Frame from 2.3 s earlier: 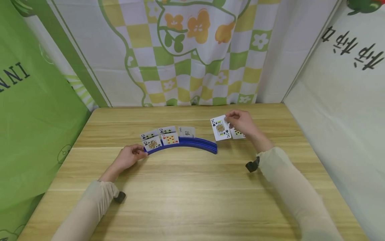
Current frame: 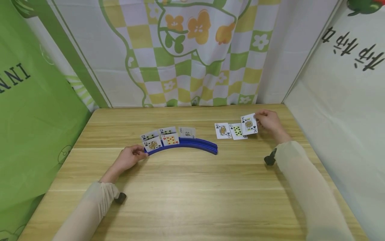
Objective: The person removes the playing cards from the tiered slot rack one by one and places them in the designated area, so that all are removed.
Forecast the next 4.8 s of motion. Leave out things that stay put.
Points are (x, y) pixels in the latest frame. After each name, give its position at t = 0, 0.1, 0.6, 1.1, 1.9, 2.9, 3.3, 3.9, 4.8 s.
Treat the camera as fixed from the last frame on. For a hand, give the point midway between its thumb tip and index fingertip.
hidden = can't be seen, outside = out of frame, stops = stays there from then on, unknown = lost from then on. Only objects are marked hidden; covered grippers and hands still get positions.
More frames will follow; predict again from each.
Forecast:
right hand: (257, 115) (257, 116) (259, 118) (260, 122) (261, 123) (252, 122) (247, 122) (241, 122) (231, 123)

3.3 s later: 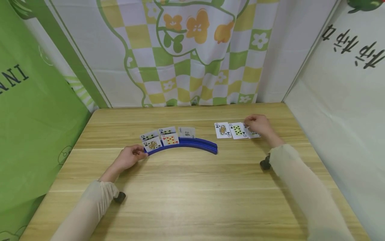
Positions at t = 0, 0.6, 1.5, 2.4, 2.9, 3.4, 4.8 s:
right hand: (247, 121) (240, 121) (231, 123) (218, 126) (214, 128) (208, 128) (197, 130)

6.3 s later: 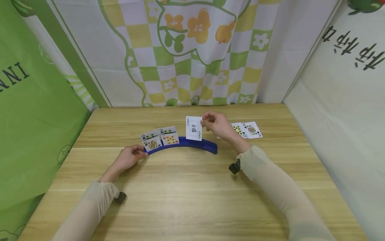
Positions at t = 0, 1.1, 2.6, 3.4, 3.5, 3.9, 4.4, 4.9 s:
joker playing card: (194, 128) (205, 127) (222, 130) (227, 137) (227, 139) (226, 143) (225, 146) (225, 147)
right hand: (204, 121) (215, 119) (232, 122) (236, 128) (235, 130) (234, 134) (235, 138) (236, 140)

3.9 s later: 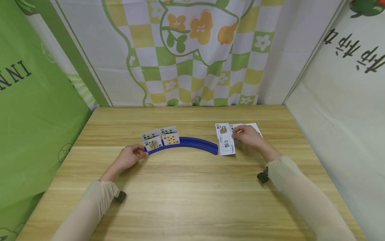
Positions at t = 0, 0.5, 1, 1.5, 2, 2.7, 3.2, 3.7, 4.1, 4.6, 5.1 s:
right hand: (235, 135) (236, 139) (237, 141) (236, 140) (233, 137) (226, 136) (219, 136) (211, 137) (205, 135) (198, 136) (193, 136)

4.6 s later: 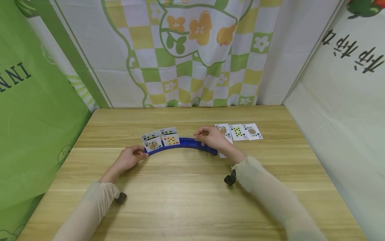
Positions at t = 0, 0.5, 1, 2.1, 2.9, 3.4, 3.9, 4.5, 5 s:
seven of hearts playing card: (171, 141) (171, 141) (171, 141) (171, 141) (171, 141) (172, 142) (179, 143) (186, 142) (193, 139)
right hand: (197, 137) (193, 137) (190, 136) (182, 136) (180, 136) (180, 134) (186, 133) (194, 131) (201, 129)

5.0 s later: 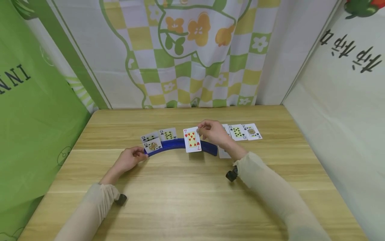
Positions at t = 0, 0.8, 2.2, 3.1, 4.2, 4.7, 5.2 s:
seven of hearts playing card: (192, 139) (204, 138) (223, 138) (235, 141) (242, 146) (242, 148) (241, 149)
right hand: (200, 129) (212, 127) (231, 128) (243, 131) (249, 138) (250, 141) (250, 141)

